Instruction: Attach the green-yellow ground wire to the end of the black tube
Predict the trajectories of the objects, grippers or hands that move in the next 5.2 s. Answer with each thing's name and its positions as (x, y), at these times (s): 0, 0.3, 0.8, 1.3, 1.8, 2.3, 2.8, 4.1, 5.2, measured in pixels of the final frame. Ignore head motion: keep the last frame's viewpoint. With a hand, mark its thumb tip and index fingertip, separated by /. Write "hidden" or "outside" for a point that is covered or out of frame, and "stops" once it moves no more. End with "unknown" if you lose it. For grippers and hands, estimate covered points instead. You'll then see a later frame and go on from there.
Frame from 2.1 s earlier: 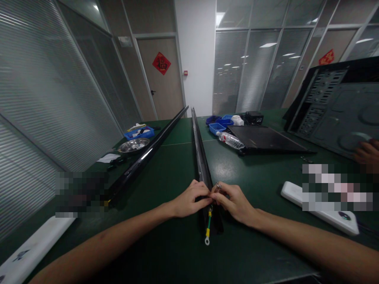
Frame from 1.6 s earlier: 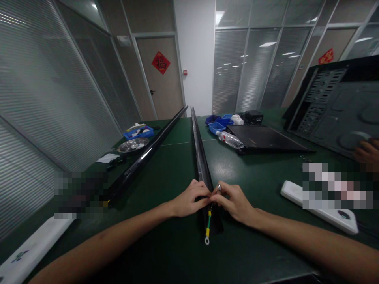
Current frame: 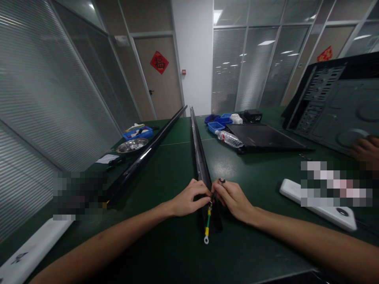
small metal wrench: (219, 185) (217, 187) (216, 188) (216, 187) (213, 190) (213, 190) (213, 187) stops
right hand: (216, 186)/(214, 196) (214, 188)/(212, 198) (212, 190)/(211, 198) (212, 189)/(208, 198) (211, 197)/(207, 198) (211, 197)/(207, 199) (219, 180)/(207, 180) (216, 174)/(209, 177) (214, 176)/(211, 180)

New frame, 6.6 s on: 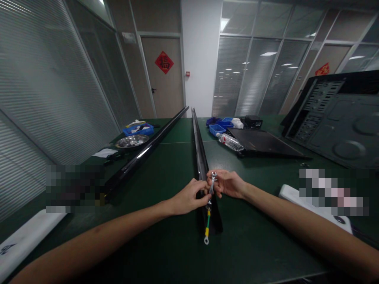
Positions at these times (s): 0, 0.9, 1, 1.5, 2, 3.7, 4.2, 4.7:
right hand: (217, 175)/(208, 176) (220, 175)/(211, 177) (220, 175)/(213, 178) (221, 176)/(217, 181) (219, 174)/(212, 177) unknown

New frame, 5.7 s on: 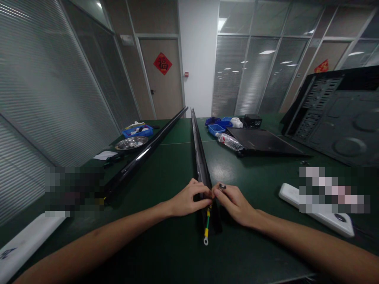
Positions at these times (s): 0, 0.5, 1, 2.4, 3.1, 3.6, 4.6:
right hand: (216, 192)/(214, 201) (215, 198)/(213, 203) (214, 199)/(214, 206) (214, 198)/(213, 205) (214, 202)/(215, 207) stops

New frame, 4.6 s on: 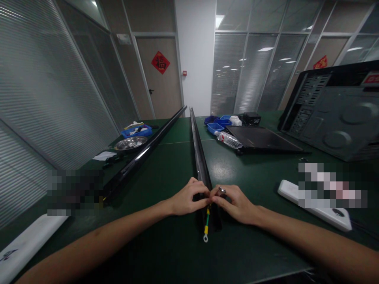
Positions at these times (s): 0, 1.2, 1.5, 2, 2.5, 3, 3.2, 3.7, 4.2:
right hand: (214, 199)/(213, 203) (212, 201)/(213, 205) (212, 202)/(213, 205) (212, 203)/(213, 204) (212, 203)/(213, 204) (212, 204)/(213, 204) (212, 205)/(213, 205) (212, 206)/(213, 205) (211, 210)/(214, 207)

